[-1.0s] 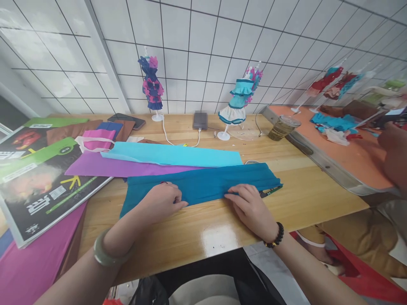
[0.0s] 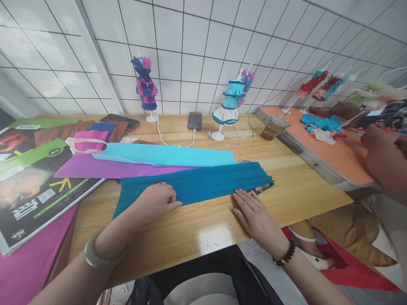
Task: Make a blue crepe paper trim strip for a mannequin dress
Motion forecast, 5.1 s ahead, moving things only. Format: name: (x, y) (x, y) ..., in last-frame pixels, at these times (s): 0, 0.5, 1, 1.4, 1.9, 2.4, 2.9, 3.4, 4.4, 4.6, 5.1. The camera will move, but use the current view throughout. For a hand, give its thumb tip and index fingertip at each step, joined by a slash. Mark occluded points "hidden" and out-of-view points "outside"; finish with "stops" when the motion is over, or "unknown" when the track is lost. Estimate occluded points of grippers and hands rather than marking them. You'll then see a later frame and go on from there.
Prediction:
dark blue crepe paper sheet: (196, 183) (196, 185) (195, 186) (198, 183) (196, 184) (196, 184) (203, 182) (204, 184) (213, 185) (216, 185) (220, 184)
left hand: (181, 201)/(167, 209) (181, 202)/(168, 209) (182, 202)/(167, 209) (182, 202)/(168, 208) (182, 202)/(168, 208) (171, 208)/(164, 212) (159, 214)/(156, 217) (146, 222)/(143, 223) (139, 223)/(136, 225) (138, 223)/(133, 226) (141, 221)/(138, 217)
right hand: (234, 211)/(230, 196) (238, 202)/(236, 193) (258, 191)/(253, 186) (271, 181)/(262, 173) (213, 219)/(202, 206) (192, 229)/(185, 211) (209, 220)/(199, 208) stops

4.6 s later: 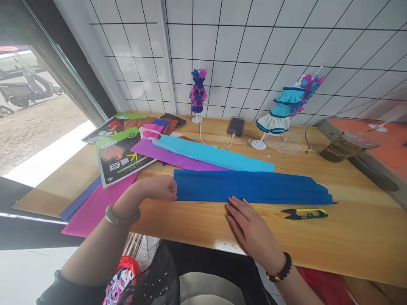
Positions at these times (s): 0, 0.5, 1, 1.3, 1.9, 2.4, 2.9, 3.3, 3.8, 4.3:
left hand: (172, 197)/(169, 198) (174, 197)/(172, 194) (230, 234)/(225, 205) (225, 230)/(219, 202) (215, 225)/(212, 202) (215, 223)/(212, 202) (213, 222)/(211, 202) (211, 222)/(210, 201) (201, 223)/(192, 197) (196, 220)/(188, 198)
right hand: (231, 219)/(223, 207) (231, 218)/(224, 206) (231, 218)/(224, 207) (231, 218)/(224, 207) (231, 219)/(224, 207) (232, 219)/(223, 205) (226, 223)/(219, 206) (254, 220)/(249, 202) stops

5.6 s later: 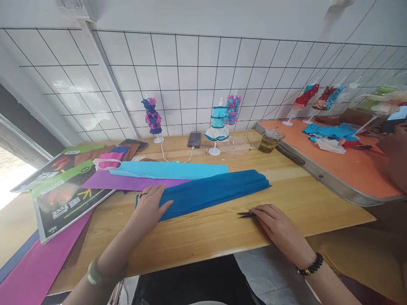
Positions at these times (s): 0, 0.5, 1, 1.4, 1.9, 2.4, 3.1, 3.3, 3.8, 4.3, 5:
dark blue crepe paper sheet: (205, 191) (201, 193) (183, 211) (174, 219) (158, 198) (145, 168) (153, 171) (155, 170) (153, 169) (152, 169) (149, 167)
yellow and black thread snips: (252, 213) (271, 199) (251, 196) (233, 159) (161, 115) (174, 141) (194, 177) (196, 176) (197, 176) (200, 171) (196, 172)
left hand: (170, 199)/(166, 185) (182, 190)/(181, 191) (167, 196)/(164, 199) (157, 225)/(175, 218) (165, 209)/(176, 195) (153, 170)/(161, 167) (169, 171)/(170, 170) (171, 169)/(172, 167) (163, 167)/(164, 168) (161, 167)/(165, 167) (157, 165)/(157, 164)
right hand: (258, 217)/(249, 212) (259, 202)/(258, 201) (242, 193)/(234, 190) (222, 164)/(214, 163) (151, 121)/(145, 124) (165, 146)/(163, 149) (186, 184)/(187, 185) (187, 183)/(188, 183) (187, 183)/(193, 189) (188, 176)/(193, 177) (192, 171)/(197, 183)

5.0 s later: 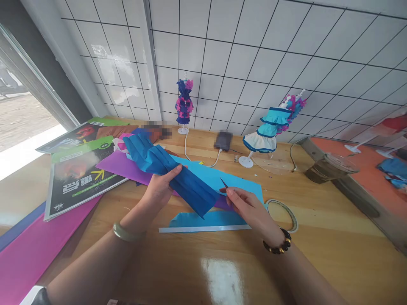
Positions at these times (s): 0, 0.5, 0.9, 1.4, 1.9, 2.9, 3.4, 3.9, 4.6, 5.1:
dark blue crepe paper sheet: (173, 169) (171, 168) (172, 171) (173, 171) (172, 171) (172, 171) (172, 170) (167, 168) (165, 167) (162, 165)
yellow and black thread snips: (229, 191) (226, 202) (226, 204) (225, 205) (225, 205) stops
right hand: (226, 190)/(226, 205) (223, 195)/(234, 211) (222, 194)/(224, 212) (222, 195)/(219, 210) (221, 195)/(219, 211) (221, 196)/(220, 211) (220, 196)/(229, 213) stops

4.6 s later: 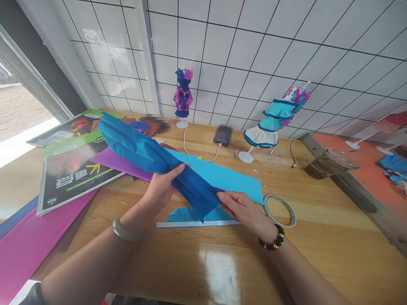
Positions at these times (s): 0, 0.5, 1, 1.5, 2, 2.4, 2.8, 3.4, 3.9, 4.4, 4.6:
dark blue crepe paper sheet: (162, 161) (160, 159) (165, 167) (166, 167) (171, 168) (176, 169) stops
yellow and black thread snips: (221, 200) (221, 200) (221, 199) (220, 199) (221, 200) (221, 200) (221, 199) (221, 199) (220, 199) (230, 198) (239, 194)
left hand: (185, 165)/(185, 163) (184, 165)/(184, 162) (189, 169)/(189, 166) (190, 170)/(190, 167) (190, 170)/(189, 167) (189, 170)/(188, 165) (186, 168)/(184, 160) (189, 170)/(186, 161) (192, 173)/(191, 168) (186, 169)/(183, 160) (184, 167)/(181, 160)
right hand: (218, 192)/(230, 207) (219, 193)/(229, 209) (218, 192)/(216, 201) (216, 193)/(215, 202) (217, 192)/(215, 201) (217, 193)/(217, 203) (217, 192)/(217, 201) (217, 192)/(216, 200) (217, 191)/(215, 201) (226, 189)/(233, 205) (239, 185)/(243, 201)

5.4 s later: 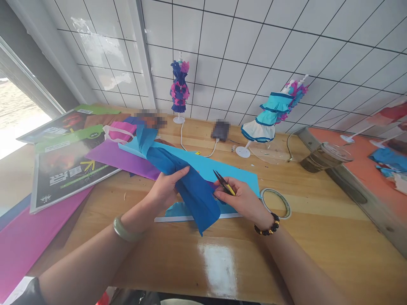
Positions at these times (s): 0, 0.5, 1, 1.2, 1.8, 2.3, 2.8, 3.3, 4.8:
dark blue crepe paper sheet: (179, 171) (176, 168) (173, 167) stops
yellow and black thread snips: (225, 184) (223, 191) (217, 194) (217, 196) hidden hidden hidden hidden hidden
left hand: (189, 167)/(192, 166) (187, 164)/(187, 159) (186, 164)/(185, 156) (187, 165)/(187, 158) (189, 166)/(190, 159) (191, 168)/(189, 159) (191, 168)/(189, 157) (190, 168)/(188, 157) (194, 171)/(193, 160)
right hand: (215, 192)/(213, 186) (226, 182)/(217, 195) (216, 188)/(218, 199) (216, 187)/(217, 198) (214, 186)/(216, 197) stops

